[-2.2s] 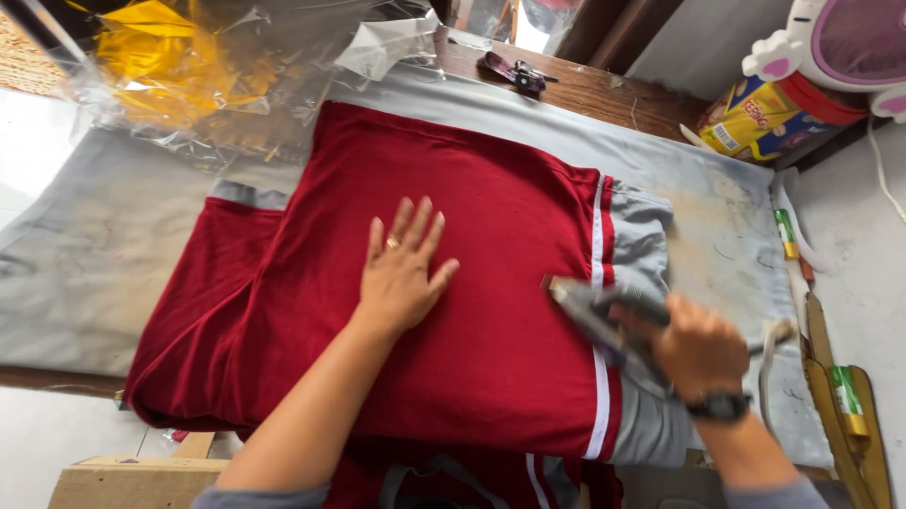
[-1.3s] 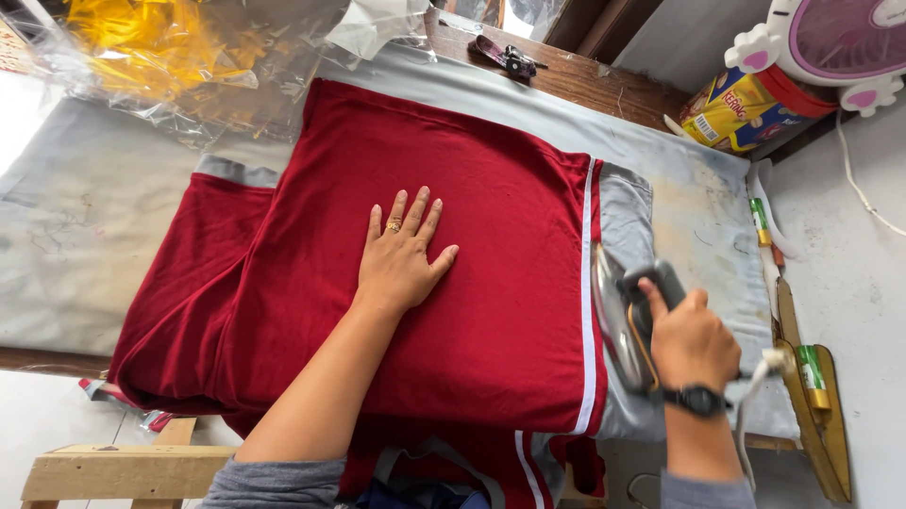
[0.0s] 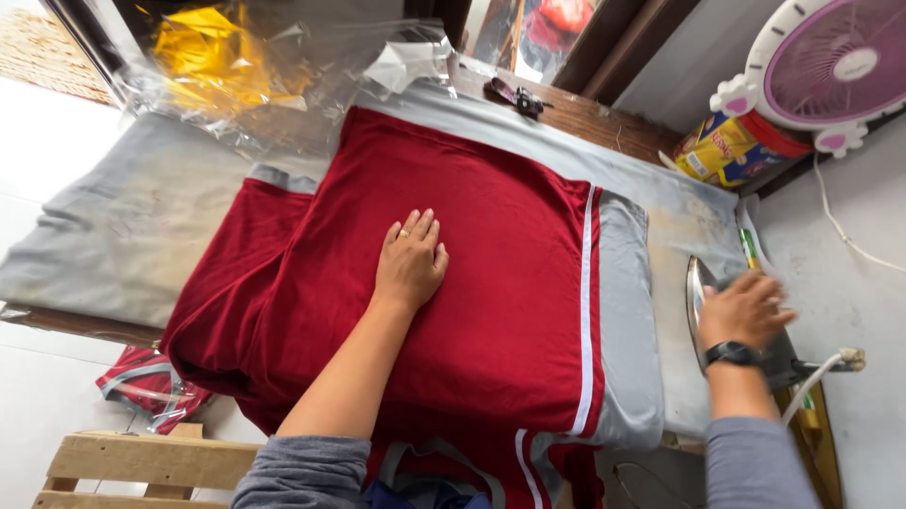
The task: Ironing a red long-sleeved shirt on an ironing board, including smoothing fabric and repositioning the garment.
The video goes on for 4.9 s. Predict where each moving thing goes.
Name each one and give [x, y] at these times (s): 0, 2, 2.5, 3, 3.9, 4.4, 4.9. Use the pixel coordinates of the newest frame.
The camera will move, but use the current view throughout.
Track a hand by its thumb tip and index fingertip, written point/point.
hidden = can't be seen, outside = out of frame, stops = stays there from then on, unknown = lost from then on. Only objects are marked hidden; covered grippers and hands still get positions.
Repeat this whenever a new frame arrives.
red long-sleeved shirt: [418, 290] hidden [392, 378] [417, 353] [425, 343] [430, 325] [424, 309]

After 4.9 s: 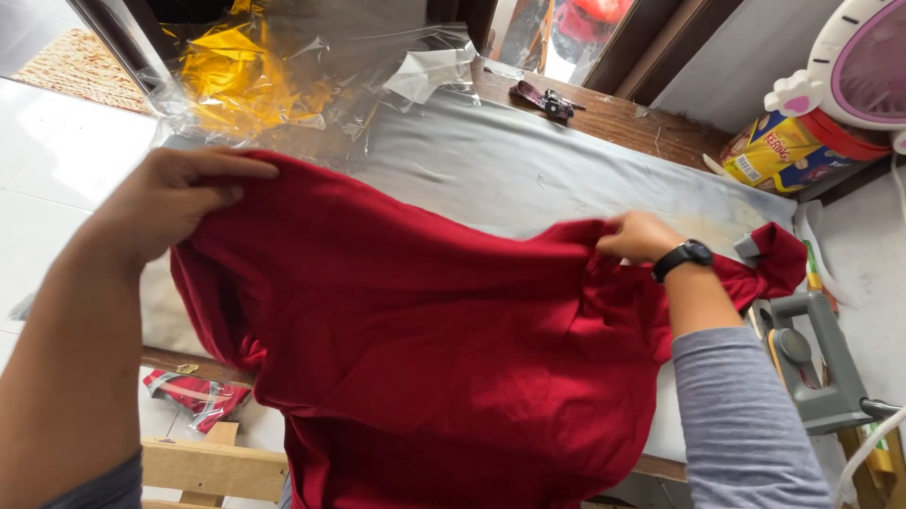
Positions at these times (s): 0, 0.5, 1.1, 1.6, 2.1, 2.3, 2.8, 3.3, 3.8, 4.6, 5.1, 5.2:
red long-sleeved shirt: [446, 339] [453, 335] [447, 354] [456, 361] [456, 373] [456, 370] [422, 358] [416, 363] [432, 352] [450, 355] [437, 344] [436, 341]
grey clothes iron: [804, 361] [804, 361] [804, 361] [804, 361] [789, 351] [791, 333] [549, 378] [694, 330] [767, 382] [787, 375] [568, 267] [566, 260]
left hand: [240, 194]/[273, 170] [248, 244]/[257, 204] [284, 385]/[258, 368] [251, 478]/[244, 431] [251, 377]/[249, 379] [254, 366]/[255, 370] [238, 290]/[230, 283] [227, 337]/[185, 332] [557, 314]/[553, 318] [271, 261]/[241, 239] [251, 237]/[240, 229] [254, 235]/[245, 229]
right hand: [605, 243]/[608, 239] [645, 248]/[660, 227] [654, 388]/[649, 394] [673, 444]/[706, 443] [799, 302]/[832, 315] [804, 279]/[839, 306] [505, 359]/[556, 335] [682, 283]/[736, 308] [763, 337]/[819, 373] [784, 355]/[843, 391] [546, 248]/[599, 249] [542, 231]/[598, 240]

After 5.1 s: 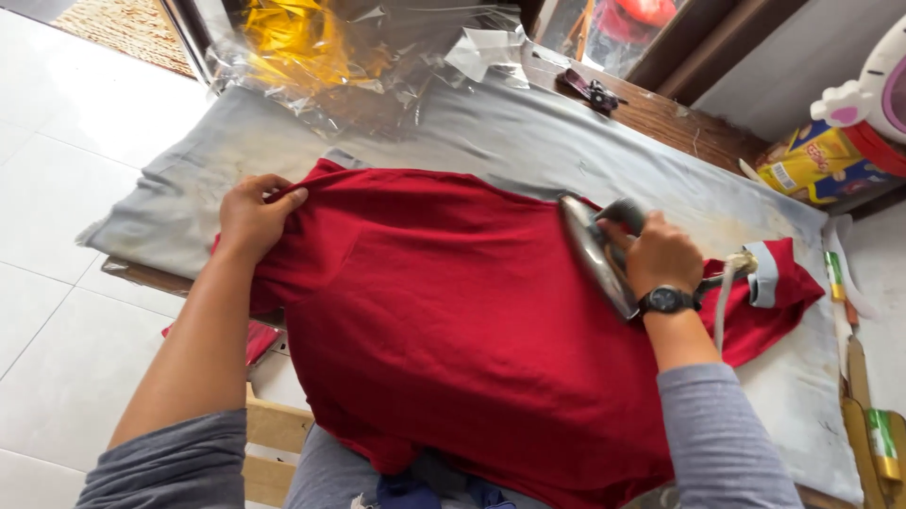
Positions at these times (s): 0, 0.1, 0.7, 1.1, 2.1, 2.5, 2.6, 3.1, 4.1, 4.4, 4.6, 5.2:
red long-sleeved shirt: [474, 318] [475, 315] [463, 311] [480, 297] [500, 315] [494, 320] [493, 321] [500, 317] [534, 307] [525, 310] [519, 312] [534, 317]
grey clothes iron: [612, 254] [609, 248] [486, 206] [482, 343] [673, 391] [594, 388] [575, 345] [427, 306] [547, 384] [624, 252] [618, 257] [795, 440]
left hand: [305, 196]/[294, 189] [309, 194]/[299, 188] [305, 191]/[297, 187] [308, 194]/[296, 192] [457, 264]/[449, 219] [335, 367]/[317, 338] [315, 370]/[288, 348] [280, 348]/[286, 367] [449, 249]/[442, 209] [475, 255]/[459, 216] stops
right hand: [594, 234]/[645, 239] [592, 217]/[644, 232] [460, 188]/[513, 182] [468, 347]/[506, 312] [666, 368]/[715, 392] [582, 381]/[638, 371] [556, 333]/[611, 326] [395, 305]/[447, 287] [533, 400]/[560, 373] [604, 235]/[651, 242] [601, 226]/[643, 241] [792, 388]/[839, 446]

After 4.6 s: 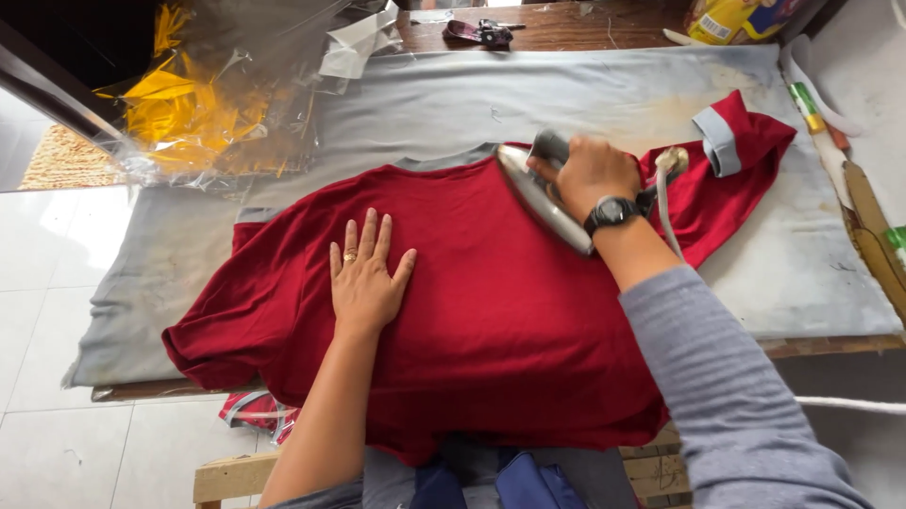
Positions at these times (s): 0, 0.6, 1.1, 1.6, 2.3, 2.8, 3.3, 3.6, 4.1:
red long-sleeved shirt: [474, 290] [492, 288] [498, 289] [480, 295] [488, 221] [485, 223] [494, 259] [487, 288] [488, 270]
grey clothes iron: [555, 194] [806, 301] [843, 253] [843, 253] [843, 253] [843, 253] [843, 253] [843, 253] [825, 246]
left hand: [414, 254]/[388, 221] [412, 257]/[383, 220] [315, 341]/[291, 332] [261, 344]/[238, 321] [284, 210]/[218, 150] [406, 355]/[383, 371] [279, 390]/[276, 393] [299, 445]/[302, 439] [300, 346]/[284, 330]
right hand: [523, 172]/[575, 167] [783, 250]/[855, 290] [727, 213]/[779, 233] [684, 212]/[714, 190] [672, 122]/[685, 86] [684, 333]/[704, 338] [760, 328]/[764, 335] [733, 361]/[748, 365] [828, 213]/[885, 207]

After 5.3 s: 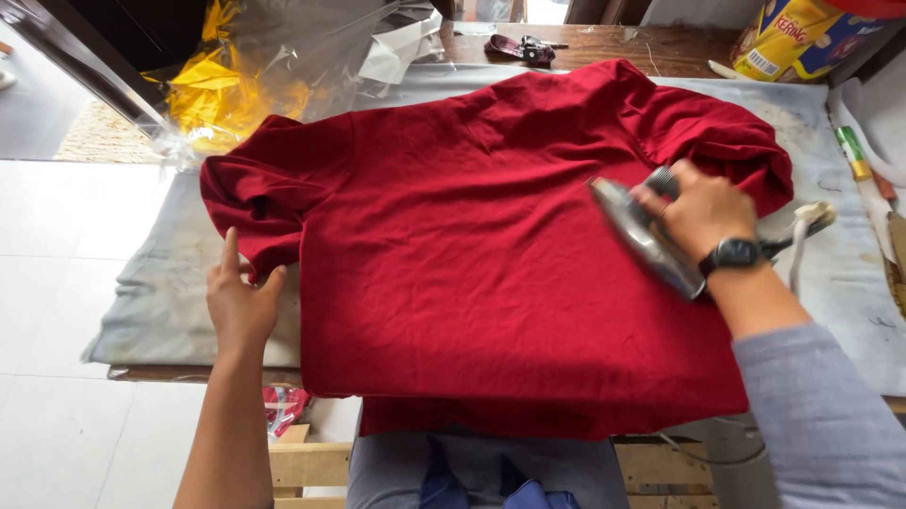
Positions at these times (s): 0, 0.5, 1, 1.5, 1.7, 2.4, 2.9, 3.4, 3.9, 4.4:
red long-sleeved shirt: [503, 254] [491, 250] [481, 227] [472, 227] [472, 227] [501, 248] [502, 255] [486, 263] [462, 249] [470, 256]
grey clothes iron: [658, 233] [575, 225] [499, 322] [458, 186] [427, 281] [389, 323] [448, 363] [698, 315] [574, 179] [656, 324]
left hand: [276, 266]/[234, 230] [142, 274]/[130, 250] [318, 249]/[302, 228] [300, 281]/[282, 238] [298, 359]/[289, 335] [315, 398]/[299, 386] [299, 388]/[281, 360] [390, 265]/[366, 233] stops
right hand: [630, 193]/[668, 191] [542, 207]/[590, 180] [470, 337]/[494, 292] [419, 177]/[462, 158] [394, 286]/[424, 250] [344, 329]/[381, 291] [412, 375]/[441, 339] [656, 289]/[701, 290] [539, 170]/[586, 146] [624, 306]/[668, 291]

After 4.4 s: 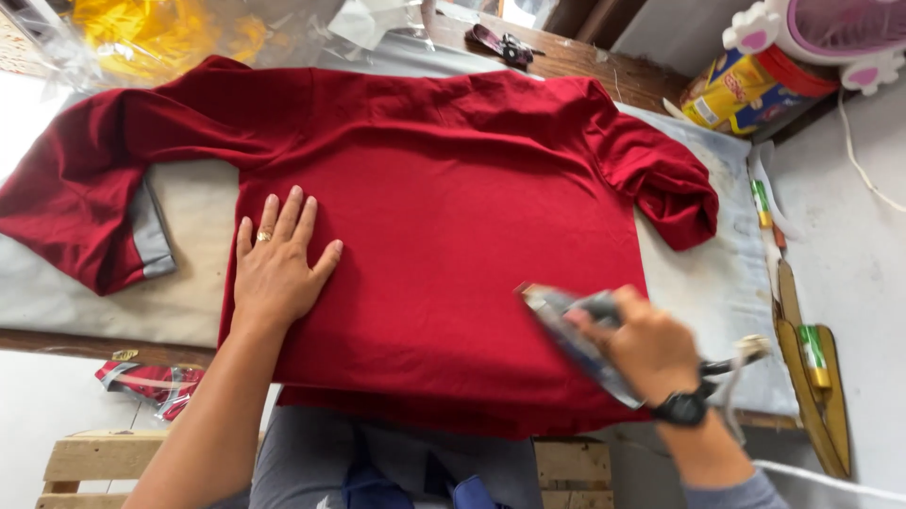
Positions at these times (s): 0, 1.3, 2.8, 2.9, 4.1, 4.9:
red long-sleeved shirt: [432, 247] [446, 236] [450, 232] [449, 226] [468, 237] [511, 248]
grey clothes iron: [595, 336] [788, 313] [363, 316] [339, 299] [618, 308] [797, 347]
left hand: [337, 246]/[310, 201] [225, 96]/[244, 38] [228, 395]/[221, 376] [228, 394]/[219, 377] [372, 256]/[344, 207] [380, 406]/[370, 369]
right hand: [572, 317]/[610, 307] [681, 172]/[686, 174] [335, 324]/[372, 283] [305, 311]/[342, 262] [581, 289]/[619, 283] [445, 397]/[451, 327]

